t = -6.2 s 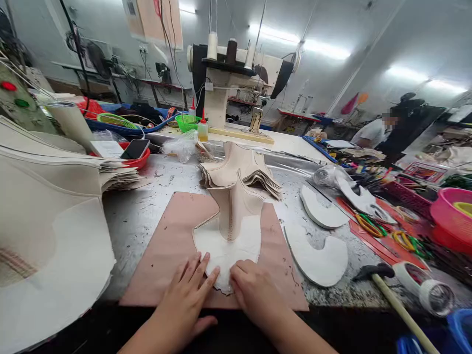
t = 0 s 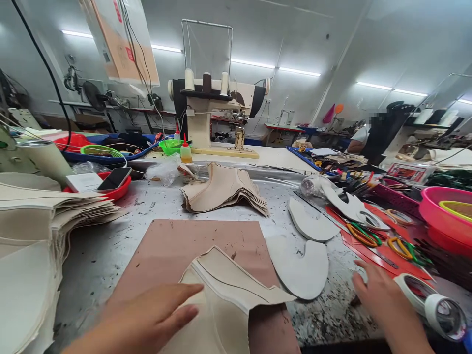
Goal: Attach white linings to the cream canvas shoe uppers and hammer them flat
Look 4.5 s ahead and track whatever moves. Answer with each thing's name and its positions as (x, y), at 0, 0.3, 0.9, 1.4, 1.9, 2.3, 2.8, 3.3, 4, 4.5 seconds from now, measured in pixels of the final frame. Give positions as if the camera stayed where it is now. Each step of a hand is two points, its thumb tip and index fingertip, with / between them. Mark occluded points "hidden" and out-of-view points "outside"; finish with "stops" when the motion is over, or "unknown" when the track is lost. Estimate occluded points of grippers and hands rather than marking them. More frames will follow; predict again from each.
hammer with dark head and wooden handle: (363, 279) (374, 299) (277, 259) (277, 254) (271, 264) (272, 262) (266, 265) (258, 269) (254, 267) hidden
cream canvas shoe upper: (218, 305) (227, 336) (233, 322) (240, 321) (233, 327) (236, 332) (231, 337) (226, 343) (220, 353) outside
left hand: (188, 320)/(197, 290) (230, 325)/(239, 313) (239, 274)/(245, 281) (239, 275)/(243, 285) (234, 276)/(240, 285) (232, 278)/(239, 288) (228, 284)/(234, 293) (225, 283)/(230, 292) (220, 292)/(226, 302) (214, 326)/(225, 319)
right hand: (357, 276)/(350, 270) (373, 299)/(368, 297) (275, 265)/(274, 272) (270, 258)/(263, 255) (269, 269)/(264, 272) (268, 266)/(259, 263) (261, 268)/(252, 266) (260, 274)/(252, 275) (250, 270)/(244, 271) unknown

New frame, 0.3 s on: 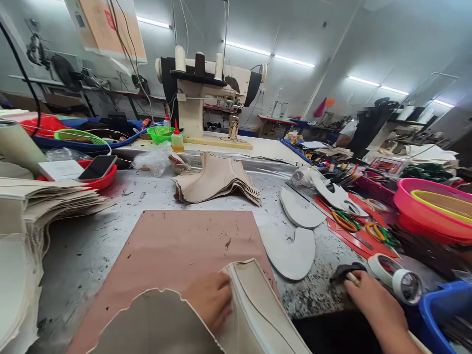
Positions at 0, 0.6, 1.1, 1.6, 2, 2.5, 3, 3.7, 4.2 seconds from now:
hammer with dark head and wooden handle: (353, 278) (269, 247) (269, 242) (263, 252) (265, 249) (260, 253) (252, 257) (248, 255) hidden
cream canvas shoe upper: (221, 320) (228, 307) (235, 306) (227, 312) (230, 316) (225, 321) (221, 326) (215, 336) (218, 342)
left hand: (224, 309)/(233, 298) (233, 262)/(239, 269) (233, 263)/(237, 273) (228, 264)/(234, 273) (226, 266)/(233, 275) (222, 272)/(228, 280) (220, 271)/(225, 280) (215, 280)/(220, 289) (209, 312)/(219, 305)
right hand: (352, 279)/(348, 277) (267, 253)/(266, 259) (263, 246)/(256, 243) (262, 256)/(257, 259) (261, 253)/(252, 252) (254, 256)/(246, 254) (254, 262)/(246, 262) (245, 258)/(238, 259) unknown

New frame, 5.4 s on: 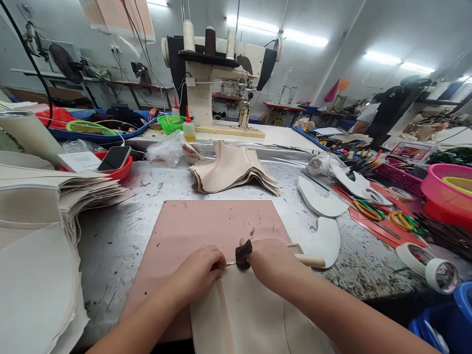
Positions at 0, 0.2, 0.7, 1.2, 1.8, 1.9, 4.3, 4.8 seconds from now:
hammer with dark head and wooden handle: (252, 256) (250, 253) (245, 251) (241, 254) (234, 261) (240, 255) (374, 268) (389, 271)
cream canvas shoe upper: (243, 310) (231, 301) (216, 280) (212, 288) (202, 296) (198, 295) (225, 209) (262, 244)
left hand: (216, 268)/(225, 270) (218, 268)/(224, 277) (216, 269)/(217, 283) (209, 268)/(214, 278) (201, 273)/(207, 283) (200, 275)/(206, 285) (195, 200)/(205, 190) (245, 309)/(260, 281)
right hand: (258, 260)/(246, 257) (260, 259)/(249, 257) (251, 252)/(243, 250) (247, 258)/(237, 256) (241, 261)/(232, 263) (239, 259)/(230, 263) (374, 267)/(369, 258) (254, 227)/(254, 212)

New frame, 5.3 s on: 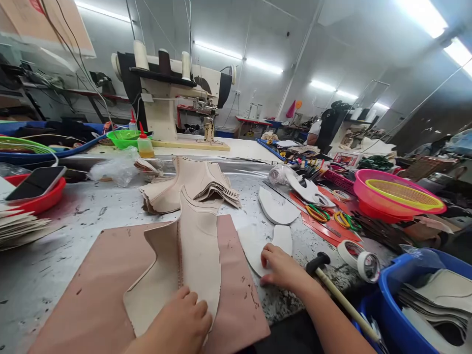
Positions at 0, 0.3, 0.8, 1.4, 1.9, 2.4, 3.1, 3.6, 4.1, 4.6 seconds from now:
cream canvas shoe upper: (184, 265) (192, 259) (192, 259) (192, 259) (174, 266) (169, 271) (175, 273) (171, 268) (164, 277) (157, 285)
white U-shaped lining: (264, 250) (264, 248) (290, 226) (201, 279) (176, 328) (179, 325) (183, 315) (185, 319) stops
left hand: (198, 337)/(204, 334) (243, 291)/(245, 286) (280, 323)/(264, 268) (182, 268)/(184, 254) (144, 310)/(147, 315) outside/(203, 312) (196, 353)/(206, 315) (182, 351)/(170, 273) outside/(175, 282) (182, 342)/(174, 283)
right hand: (264, 283)/(263, 269) (266, 278)/(268, 269) (311, 227)/(308, 231) (225, 268)/(213, 267) (203, 313)/(203, 316) (202, 278)/(205, 270) (203, 283)/(192, 267) (190, 302)/(190, 277) (187, 352)/outside outside

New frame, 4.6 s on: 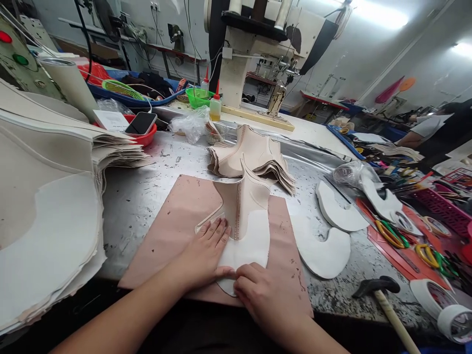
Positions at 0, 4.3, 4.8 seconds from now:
white U-shaped lining: (239, 258) (46, 211) (46, 211)
left hand: (235, 272)/(230, 229) (227, 167)/(226, 163) (239, 151)/(243, 155)

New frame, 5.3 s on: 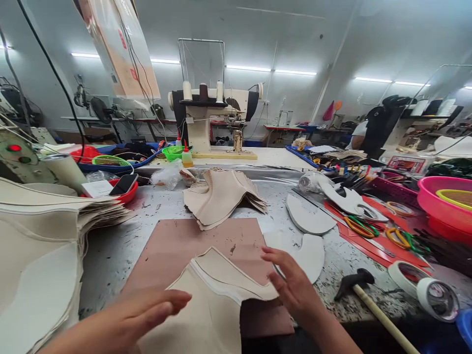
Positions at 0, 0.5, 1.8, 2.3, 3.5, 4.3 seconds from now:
hammer with dark head and wooden handle: (369, 302) (356, 286) (251, 246) (246, 248) (238, 256) (235, 260)
cream canvas shoe upper: (206, 305) (237, 315) (235, 304) (235, 312) (227, 320) (213, 326)
left hand: (172, 304)/(186, 295) (227, 273)/(232, 262) (230, 266)/(233, 276) (222, 268)/(227, 277) (215, 274)/(222, 282) (186, 296)/(195, 293)
right hand: (268, 273)/(259, 258) (359, 295)/(355, 280) (255, 253)/(252, 259) (251, 253)/(245, 255) (248, 260)/(241, 265) (248, 270)/(240, 273)

